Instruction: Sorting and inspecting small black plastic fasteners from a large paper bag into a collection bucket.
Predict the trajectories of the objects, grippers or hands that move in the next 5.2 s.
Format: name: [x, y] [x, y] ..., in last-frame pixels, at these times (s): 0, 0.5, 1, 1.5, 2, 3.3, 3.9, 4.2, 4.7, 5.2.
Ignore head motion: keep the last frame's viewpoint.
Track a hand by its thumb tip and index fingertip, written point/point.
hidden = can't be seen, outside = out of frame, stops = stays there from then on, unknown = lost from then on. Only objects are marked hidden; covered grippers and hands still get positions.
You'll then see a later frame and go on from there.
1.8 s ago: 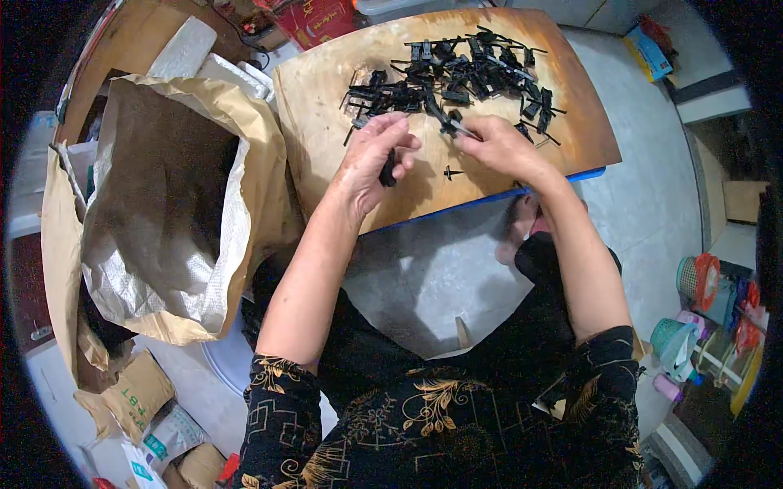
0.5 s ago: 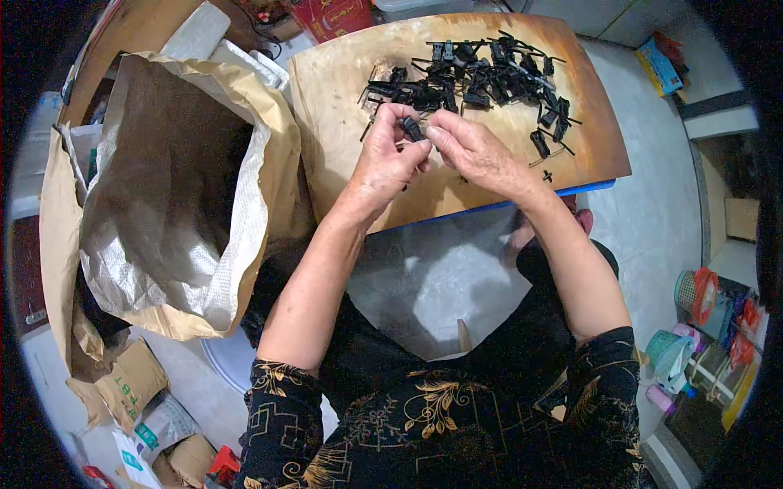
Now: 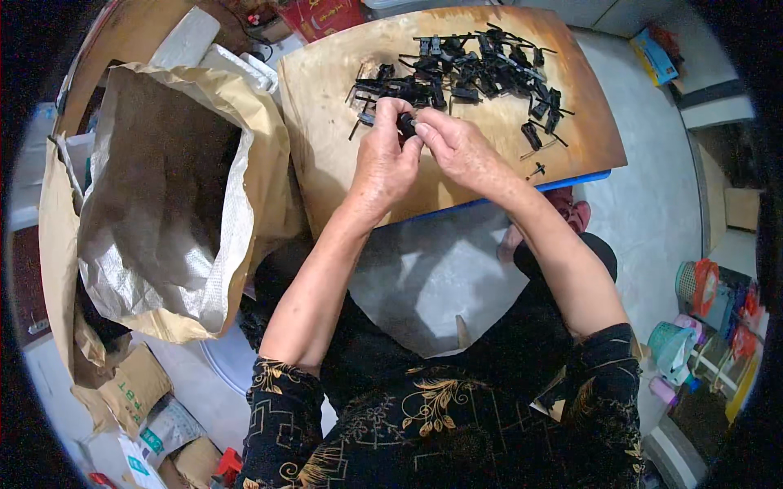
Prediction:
small metal trimming blade: [424, 117] [437, 117] [457, 101] [438, 109] [400, 114] [433, 114] [447, 103] [459, 114] [439, 118] [408, 128]
bunch of black plastic fasteners: hidden [402, 150] [408, 164] hidden hidden [362, 159] [402, 151] [422, 148] [412, 164] [391, 170]
black plastic fastener: [406, 125] [436, 132] [432, 126] [420, 127] [394, 111] [361, 141] hidden hidden hidden hidden
black plastic fastener: hidden hidden hidden hidden hidden [432, 138] [435, 122] [444, 123] [426, 123] [399, 131]
left hand: [419, 139]/[406, 114] [419, 105]/[411, 92] [430, 116]/[450, 99] [423, 140]/[430, 112] [398, 124]/[398, 101] [347, 97]/[358, 118] [433, 151]/[426, 90] [457, 153]/[443, 111] [447, 139]/[433, 116] [419, 145]/[404, 126]
right hand: [420, 128]/[421, 128] [446, 115]/[435, 115] [450, 105]/[442, 112] [419, 125]/[422, 129] [406, 114]/[393, 113] [443, 138]/[432, 127] [431, 117]/[439, 125] [445, 127]/[452, 140] [445, 121]/[445, 136] [412, 134]/[412, 139]

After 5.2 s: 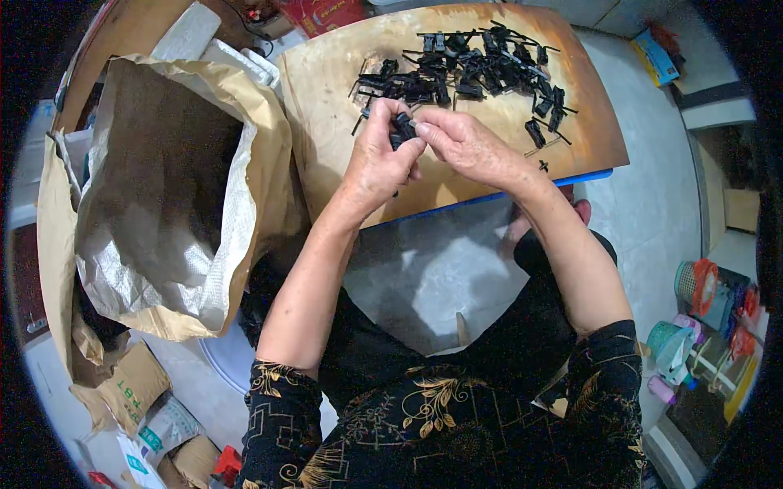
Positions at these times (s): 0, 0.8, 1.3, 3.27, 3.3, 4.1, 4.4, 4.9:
small metal trimming blade: [414, 123] [465, 95] [471, 102] [545, 99] [546, 99] [480, 115] [461, 119] [435, 105]
bunch of black plastic fasteners: [395, 165] [399, 158] [419, 180] hidden hidden hidden hidden hidden
black plastic fastener: [404, 126] [416, 113] [455, 137] hidden hidden hidden hidden hidden
black plastic fastener: [535, 133] [535, 133] [535, 133] [535, 133] [535, 133] [467, 110] [441, 106] [411, 105]
left hand: [424, 141]/[409, 121] [411, 102]/[412, 81] [452, 132]/[465, 112] [279, 272]/[276, 251] [260, 293]/[255, 274] [422, 207]/[380, 144] [459, 128]/[437, 86] [435, 116]/[417, 91]
right hand: [417, 129]/[417, 134] [453, 101]/[445, 109] [463, 118]/[447, 123] [534, 106]/[533, 99] [539, 106]/[540, 100] [470, 128]/[468, 130] [452, 133]/[446, 136] [442, 105]/[436, 108]

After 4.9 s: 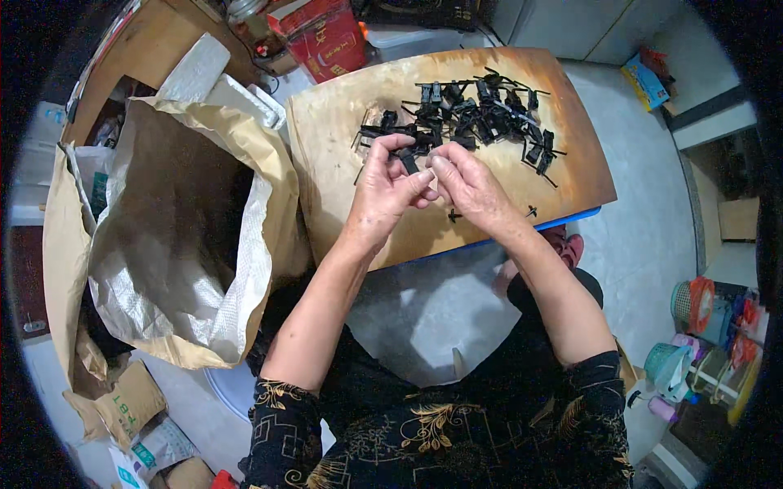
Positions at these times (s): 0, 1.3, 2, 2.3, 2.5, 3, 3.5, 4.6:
small metal trimming blade: [429, 160] [467, 158] [466, 159] [442, 163] [425, 162] [406, 169] [424, 166] hidden
black plastic fastener: [407, 161] [413, 164] [443, 175] [423, 176] [412, 168] [400, 166] [413, 168] [403, 213]
left hand: [429, 172]/[413, 147] [409, 155]/[410, 133] [450, 184]/[456, 159] [432, 192]/[438, 162] [416, 182]/[421, 157] [405, 176]/[410, 156] [419, 179]/[424, 152] [431, 174]/[428, 149]
right hand: [436, 161]/[431, 162] [456, 165]/[450, 171] [447, 175]/[438, 175] [429, 176]/[430, 177] [423, 166]/[417, 173] [412, 170]/[401, 173] [429, 176]/[426, 174] [451, 191]/[447, 182]

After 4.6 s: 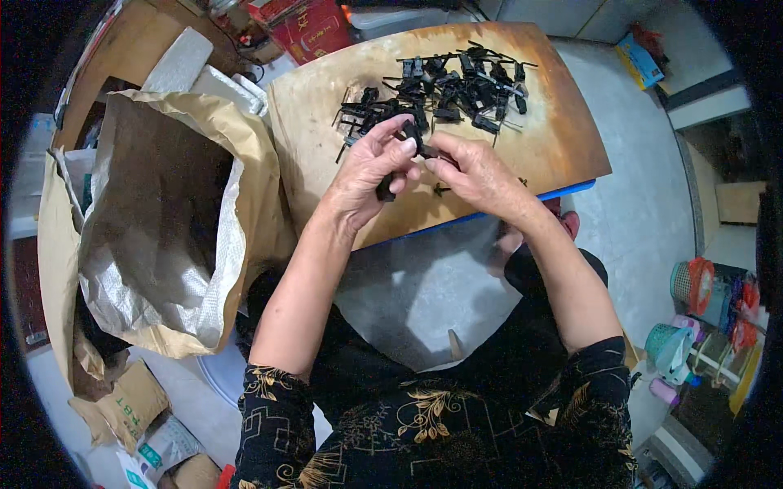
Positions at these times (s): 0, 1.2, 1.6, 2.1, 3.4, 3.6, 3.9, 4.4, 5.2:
small metal trimming blade: hidden hidden hidden [430, 125] [443, 129] [446, 138] [440, 139] [431, 142] [489, 144]
black plastic fastener: [385, 187] hidden hidden [367, 173] [381, 202] hidden hidden hidden [363, 189]
black plastic fastener: [414, 137] [415, 155] [417, 153] [379, 139] [419, 152] [426, 156] [426, 140] [427, 139] [365, 165]
left hand: [412, 144]/[410, 121] [430, 164]/[418, 143] [424, 161]/[417, 137] [379, 128]/[374, 110] [414, 152]/[423, 135] [431, 163]/[436, 140] [426, 149]/[431, 130] [426, 149]/[430, 130] [369, 130]/[367, 128]
right hand: [435, 163]/[431, 154] [429, 158]/[431, 163] [427, 156]/[427, 156] [420, 132]/[416, 140] [425, 147]/[423, 147] [430, 152]/[428, 150] [447, 138]/[428, 148] [437, 143]/[421, 138] [486, 160]/[495, 147]

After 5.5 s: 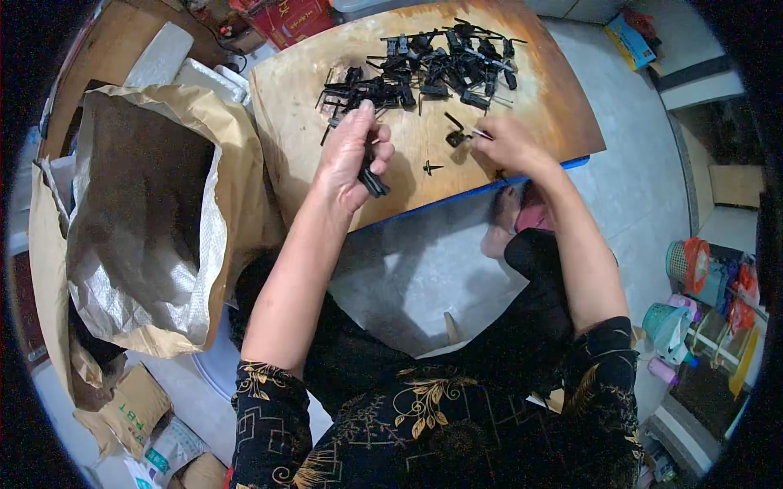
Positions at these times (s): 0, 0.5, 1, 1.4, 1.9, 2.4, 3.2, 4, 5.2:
small metal trimming blade: [481, 133] [448, 122] [440, 113] [468, 83] [443, 103] [419, 122] hidden hidden hidden
black plastic fastener: [373, 183] hidden hidden hidden [360, 192] hidden hidden hidden hidden
black plastic fastener: [366, 159] [411, 145] [391, 149] [375, 153] [356, 158] hidden hidden hidden hidden
black plastic fastener: [455, 138] [428, 121] [419, 131] [420, 148] [410, 158] [400, 141] [404, 351] [393, 329] [400, 305]
left hand: [369, 105]/[370, 121] [430, 151]/[418, 92] [424, 152]/[422, 118] [391, 125]/[384, 129] [363, 119]/[373, 131] [218, 335]/[242, 343] [402, 328]/[416, 298] [404, 321]/[400, 291] [408, 301]/[400, 288]
right hand: [472, 141]/[481, 137] [435, 144]/[444, 141] [429, 132]/[432, 147] [450, 92]/[455, 103] [426, 156]/[416, 137] [419, 138]/[415, 118] [437, 324]/[419, 314] [426, 306]/[417, 289] [411, 298]/[417, 296]

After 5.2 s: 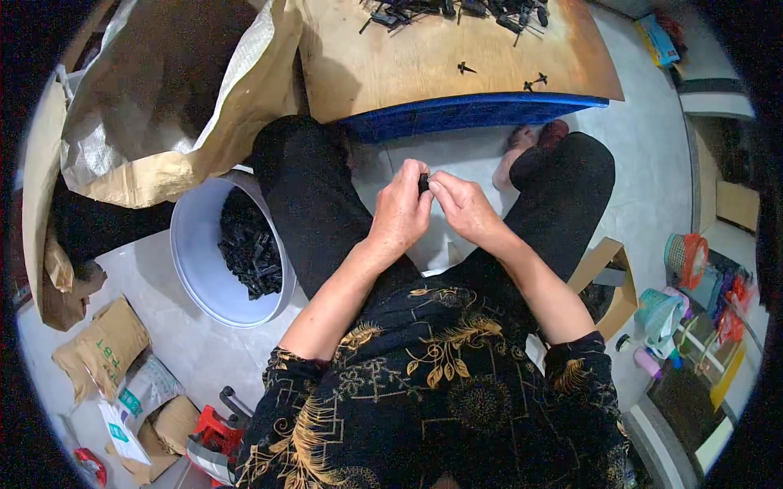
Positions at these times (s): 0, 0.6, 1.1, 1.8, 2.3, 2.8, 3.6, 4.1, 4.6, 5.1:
small metal trimming blade: hidden [458, 167] [464, 163] hidden hidden outside [495, 10] [482, 9] [466, 8] outside
black plastic fastener: [423, 185] [418, 183] [442, 193] [461, 0] outside outside outside [439, 11] [437, 20] [435, 30]
black plastic fastener: [511, 7] [511, 7] [511, 7] [511, 7] [511, 7] [511, 7] [510, 20] [509, 25] outside outside
left hand: [427, 192]/[423, 174] [416, 173]/[420, 154] [442, 184]/[451, 165] [455, 15]/outside [444, 5]/outside outside [432, 3]/outside [434, 2]/[439, 3] [468, 30]/outside [460, 14]/[454, 0]
right hand: [432, 188]/[437, 191] [446, 173]/[439, 175] [449, 176]/[442, 174] outside/[463, 16] outside/[442, 2] outside [486, 13]/[488, 8] [513, 41]/[523, 39] [456, 10]/[458, 22] [465, 0]/[453, 8]

